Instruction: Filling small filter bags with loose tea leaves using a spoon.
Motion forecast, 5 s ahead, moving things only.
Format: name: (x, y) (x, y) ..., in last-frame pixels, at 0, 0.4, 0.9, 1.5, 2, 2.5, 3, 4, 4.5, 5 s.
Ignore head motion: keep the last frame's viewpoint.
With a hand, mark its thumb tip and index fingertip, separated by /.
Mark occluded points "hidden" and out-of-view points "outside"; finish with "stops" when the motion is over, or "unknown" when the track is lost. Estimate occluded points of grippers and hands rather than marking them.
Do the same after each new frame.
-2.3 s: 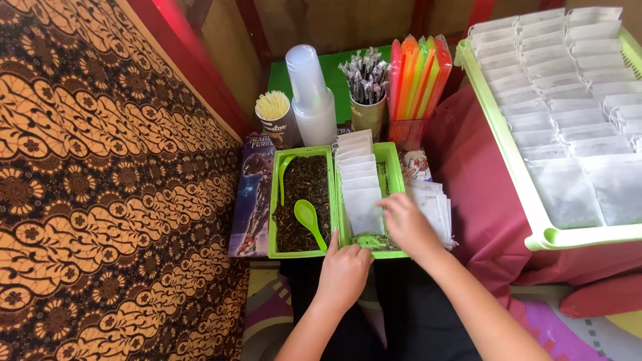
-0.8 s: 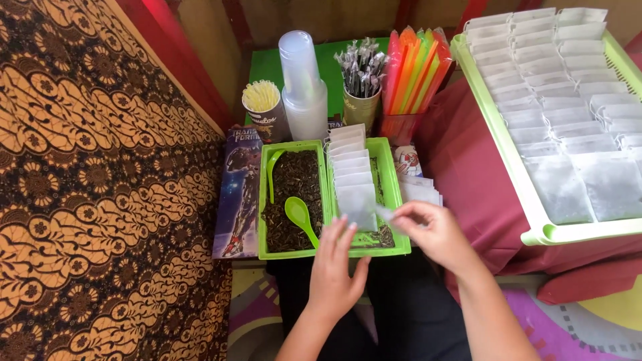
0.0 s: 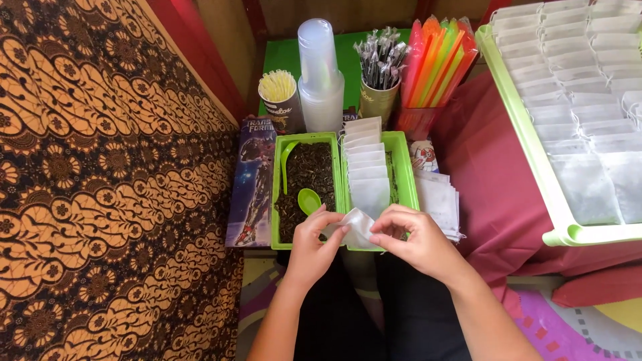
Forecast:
white filter bag: (356, 229) (346, 232) (333, 204) (308, 224) (309, 210) (305, 221) (286, 225) (278, 206) (274, 207) (272, 207)
left hand: (345, 226)/(349, 219) (333, 214)/(338, 208) (355, 242)/(315, 185) (326, 230)/(296, 193) (301, 237)/(295, 203) (279, 218)/(271, 203) (314, 228)/(298, 201) (292, 208)/(280, 188) (288, 208)/(277, 190) (285, 209)/(274, 189)
right hand: (373, 239)/(368, 230) (368, 221)/(358, 219) (334, 217)/(354, 223) (317, 215)/(314, 219) (331, 201)/(329, 214) (331, 220)/(318, 221) (293, 225)/(294, 222) (329, 192)/(331, 197) (316, 196)/(316, 200) (330, 207)/(333, 206)

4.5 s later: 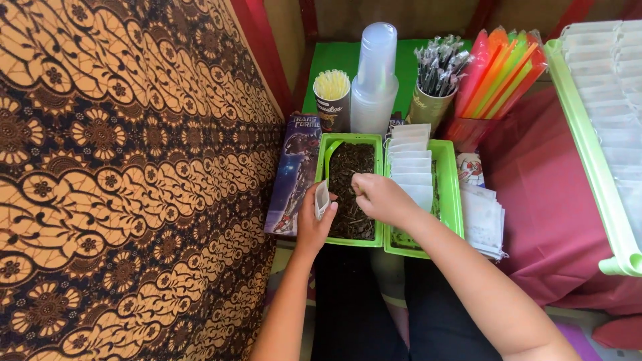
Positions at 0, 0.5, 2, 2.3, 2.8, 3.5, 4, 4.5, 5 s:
white filter bag: (322, 200) (320, 199) (327, 204) (331, 208) (331, 213) (327, 206) stops
green plastic spoon: hidden (366, 201) (362, 197) (362, 202) (341, 206) (364, 197) (363, 214) stops
left hand: (334, 202)/(324, 183) (332, 202)/(322, 183) (342, 213)/(330, 185) (345, 218)/(336, 188) (347, 220)/(335, 192) (343, 215)/(326, 187) stops
right hand: (362, 194)/(363, 198) (374, 207)/(377, 206) (383, 194)/(394, 194) (378, 205)/(383, 202) (355, 229)/(359, 237) (388, 212)/(379, 210) (371, 232)/(364, 225) (372, 227)/(369, 226) (380, 219)/(373, 217)

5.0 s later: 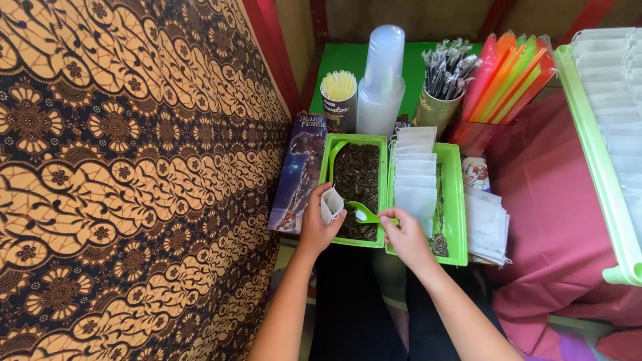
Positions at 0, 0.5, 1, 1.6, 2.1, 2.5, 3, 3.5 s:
green plastic spoon: (367, 215) (371, 210) (371, 211) (368, 212) (372, 209) (377, 201) (356, 206) (350, 208)
left hand: (347, 212)/(331, 186) (344, 212)/(330, 186) (347, 212)/(332, 186) (346, 212)/(330, 184) (348, 215)/(333, 186) (349, 218)/(333, 187) (350, 221)/(342, 192) (349, 219)/(342, 196)
right hand: (385, 220)/(378, 218) (408, 209)/(395, 210) (403, 210)/(390, 213) (395, 214)/(384, 215) (400, 211)/(389, 212) (422, 204)/(402, 206) (368, 226)/(362, 219) (363, 237)/(357, 232)

